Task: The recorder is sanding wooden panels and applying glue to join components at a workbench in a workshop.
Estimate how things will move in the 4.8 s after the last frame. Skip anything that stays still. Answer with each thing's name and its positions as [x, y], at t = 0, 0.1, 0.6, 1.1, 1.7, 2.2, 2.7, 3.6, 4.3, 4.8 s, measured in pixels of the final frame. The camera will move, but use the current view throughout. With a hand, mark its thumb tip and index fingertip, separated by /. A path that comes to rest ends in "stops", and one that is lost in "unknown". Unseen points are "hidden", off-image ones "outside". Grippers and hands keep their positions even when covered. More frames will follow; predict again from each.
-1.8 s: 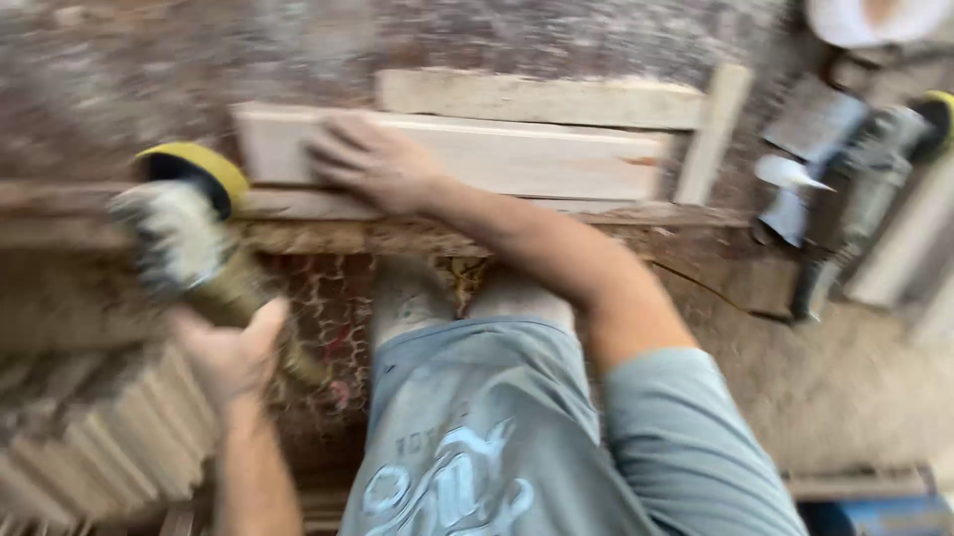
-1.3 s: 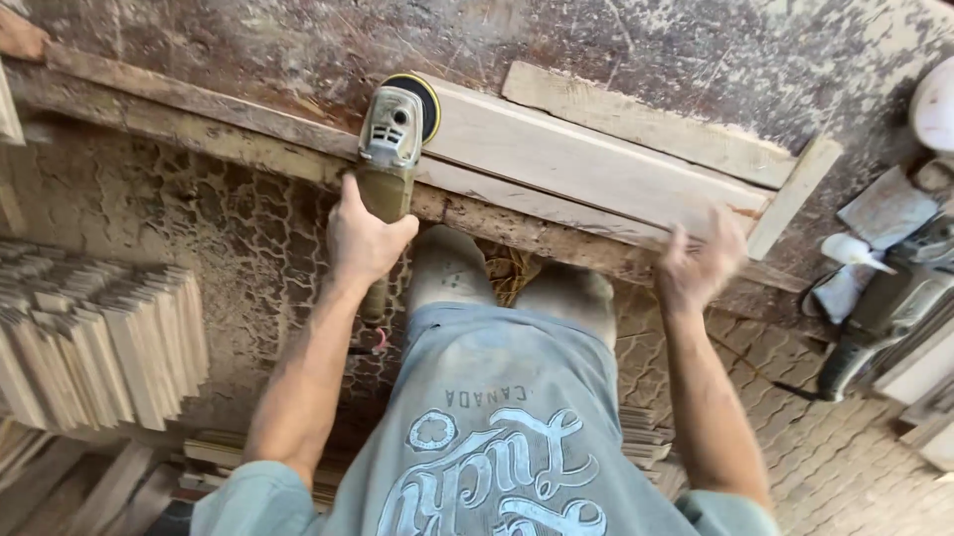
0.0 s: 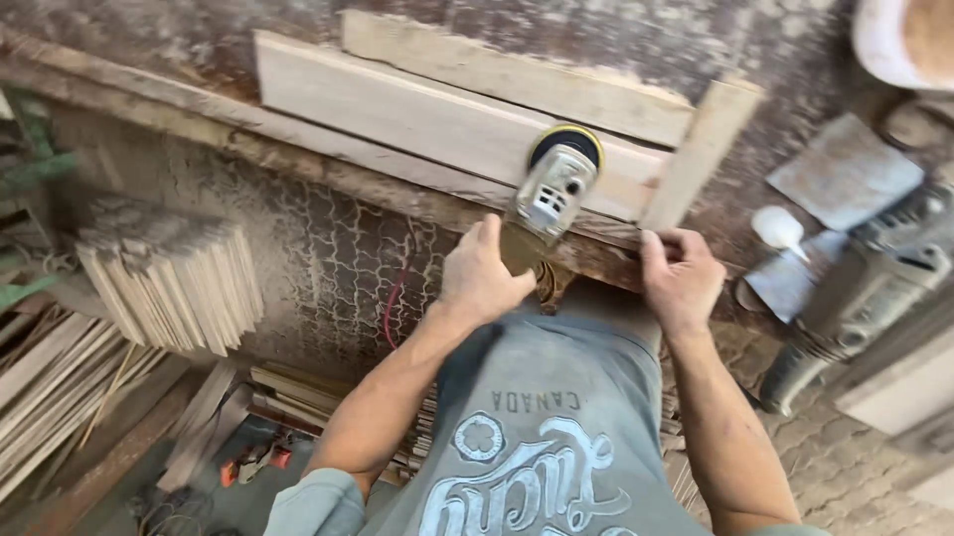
angle grinder sander with yellow pad: [546, 205] [469, 186] [410, 133] [451, 177] [570, 211] [347, 153] [196, 250] [274, 223] [287, 210] [289, 209]
pale wooden panel with orange mark: [459, 127] [459, 127] [459, 127] [459, 127] [411, 101] [420, 93] [382, 56] outside [327, 38] [304, 50]
left hand: [527, 273]/[503, 226] [464, 258]/[437, 207] [428, 205]/[400, 165] [448, 250]/[423, 217] [537, 271]/[521, 221] [361, 218]/[331, 185] [230, 276]/[193, 248] [293, 259]/[277, 255] [302, 245]/[280, 238] [304, 244]/[283, 236]
right hand: [649, 236]/[660, 234] [643, 224]/[656, 231] [667, 205]/[678, 218] [652, 148]/[688, 129] [640, 113]/[661, 101] [613, 92]/[621, 66] unknown

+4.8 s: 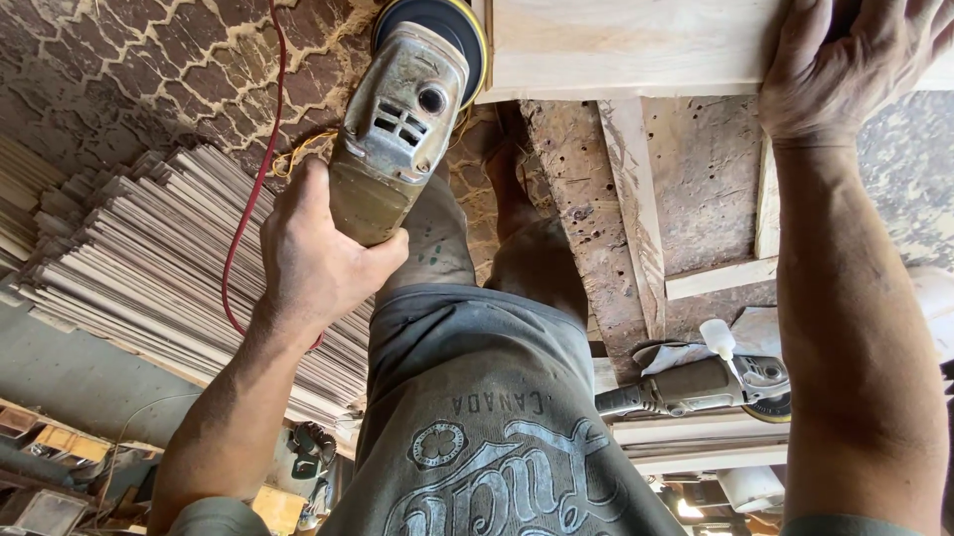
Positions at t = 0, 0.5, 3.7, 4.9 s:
angle grinder sander with yellow pad: [395, 137] [382, 135] outside outside
pale wooden panel with grain streaks: hidden hidden [791, 433] [719, 45]
left hand: [390, 226]/[354, 181] [384, 227]/[337, 185] [339, 34]/outside [443, 78]/outside
right hand: outside outside/[819, 11] [656, 396]/[695, 437] [646, 211]/[690, 200]

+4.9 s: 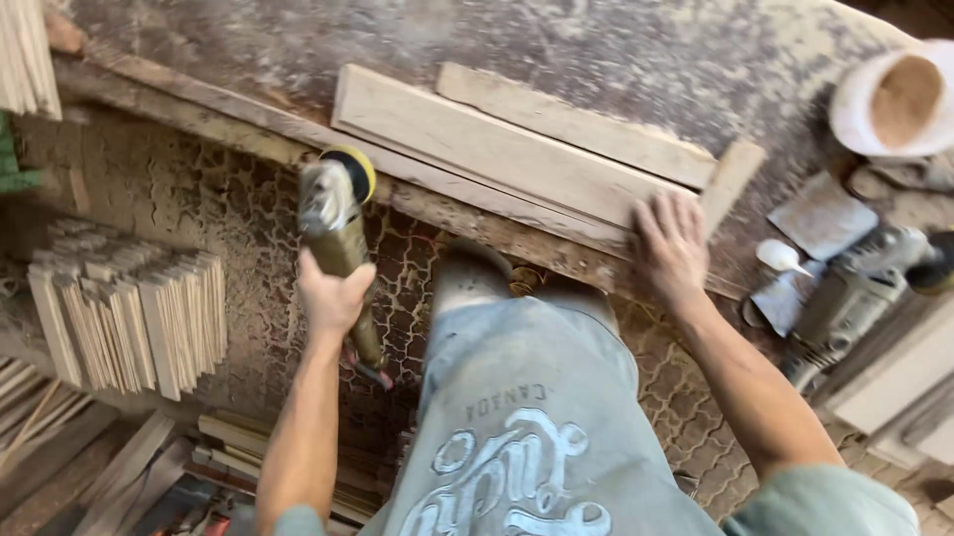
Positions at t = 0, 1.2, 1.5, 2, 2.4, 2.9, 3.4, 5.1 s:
angle grinder sander with yellow pad: [335, 223] [518, 199] [290, 159] [603, 258] [332, 158] [538, 242] [376, 186] hidden
pale wooden panel with grain streaks: [510, 153] [495, 155] [477, 152] [467, 130] [476, 141] [468, 125] [486, 163] hidden
left hand: [375, 270]/[342, 247] [505, 259]/[480, 219] [325, 201]/[296, 175] [563, 308]/[557, 264] [349, 212]/[322, 184] [520, 299]/[502, 256] [400, 240]/[374, 217] unknown
right hand: [625, 234]/[633, 204] [676, 215]/[695, 200] [670, 196]/[682, 191] [668, 192]/[682, 185] [675, 189]/[692, 183] [678, 173]/[684, 171] [545, 176]/[540, 141] [529, 289]/[533, 252]

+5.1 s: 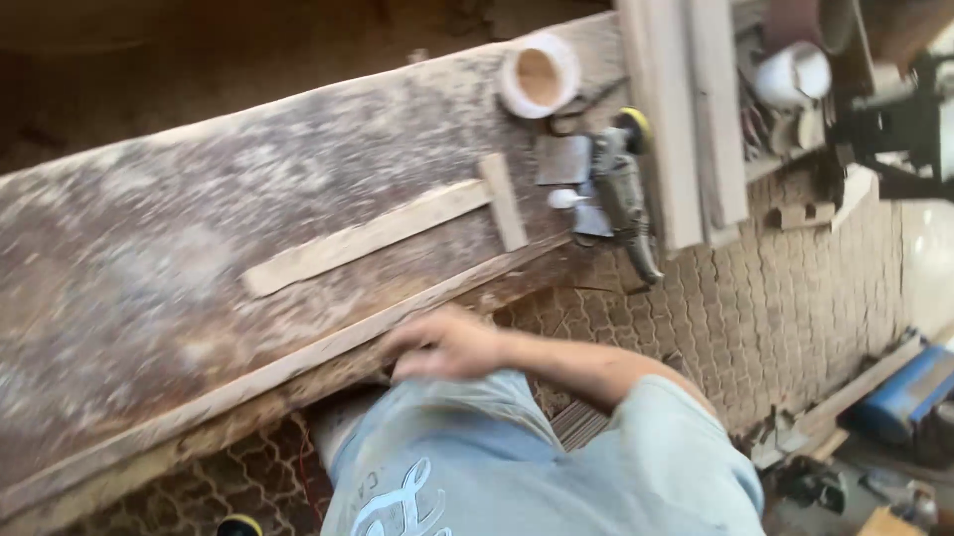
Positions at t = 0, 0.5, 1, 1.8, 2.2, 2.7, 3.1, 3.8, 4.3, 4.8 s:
angle grinder sander with yellow pad: hidden hidden outside outside outside [154, 437] [350, 314] [121, 433] [260, 387] [150, 417]
pale wooden panel with knot: [717, 104] [688, 126] [633, 144] [204, 353] [235, 344] [235, 344] [235, 344] [241, 343] [243, 341] [231, 347]
right hand: [404, 371]/[385, 346] [665, 215]/[720, 187] [637, 235]/[684, 187] [352, 317]/[324, 287] [392, 307]/[379, 278] [417, 344]/[406, 312] [424, 339]/[423, 313] [396, 257]/[398, 254] [393, 265]/[392, 245] [385, 258]/[385, 246]

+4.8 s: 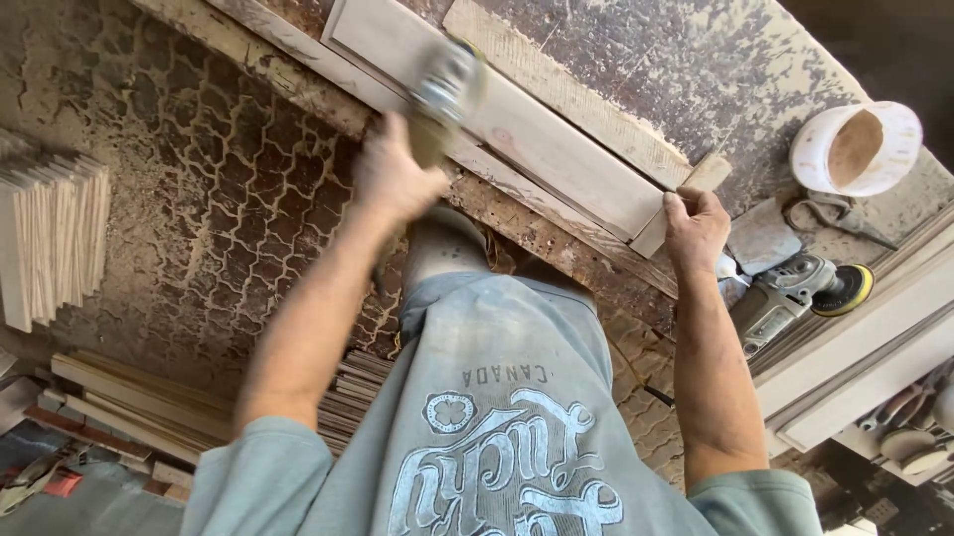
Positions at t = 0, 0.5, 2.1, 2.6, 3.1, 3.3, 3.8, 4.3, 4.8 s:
angle grinder sander with yellow pad: [440, 104] [528, 166] hidden hidden [290, 242] [295, 263] [262, 233] [226, 75] [306, 58]
pale wooden panel with knot: [499, 119] [499, 98] hidden hidden hidden hidden hidden hidden hidden
plain pinkish wooden panel: hidden hidden hidden outside [930, 372] outside [469, 83] [451, 89] [471, 111]
left hand: [430, 178]/[407, 128] [496, 234]/[484, 188] unknown
right hand: [666, 200]/[678, 192] [636, 161]/[648, 145] [170, 27]/[154, 12] [859, 369]/[888, 378] [831, 405]/[917, 432] [851, 394]/[953, 414] [555, 205]/[565, 147] [574, 195]/[568, 150] [597, 216]/[605, 187]

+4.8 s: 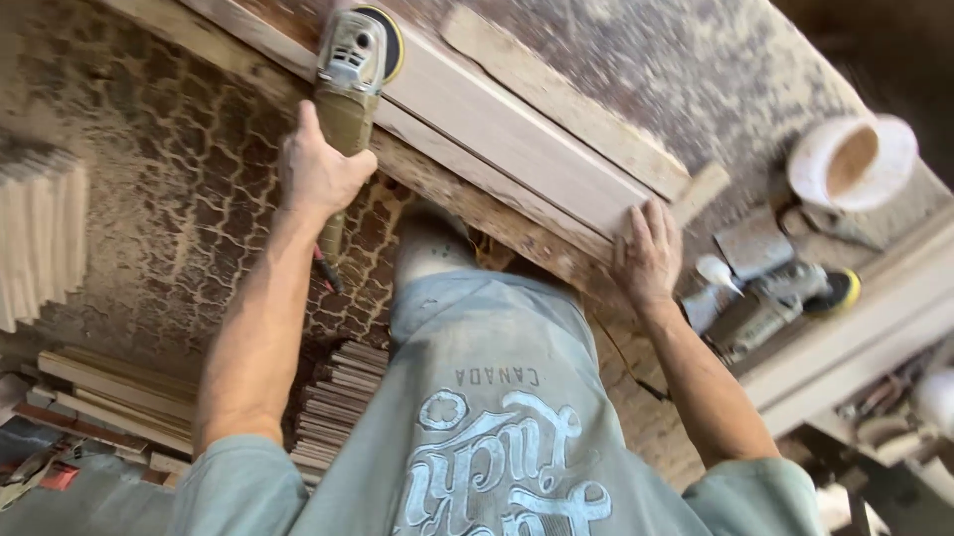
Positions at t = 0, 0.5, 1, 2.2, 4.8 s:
angle grinder sander with yellow pad: [350, 82] [598, 229] [291, 64] [234, 149] hidden
plain pinkish wooden panel: [504, 131] [477, 98] [488, 112] [507, 93] hidden
left hand: [369, 158]/[332, 110] [555, 271]/[552, 223] [319, 145]/[281, 98] [281, 204]/[246, 173] unknown
right hand: [620, 231]/[630, 205] [629, 262]/[648, 245] [643, 194]/[648, 194] [596, 129]/[608, 97] [535, 308]/[549, 309]

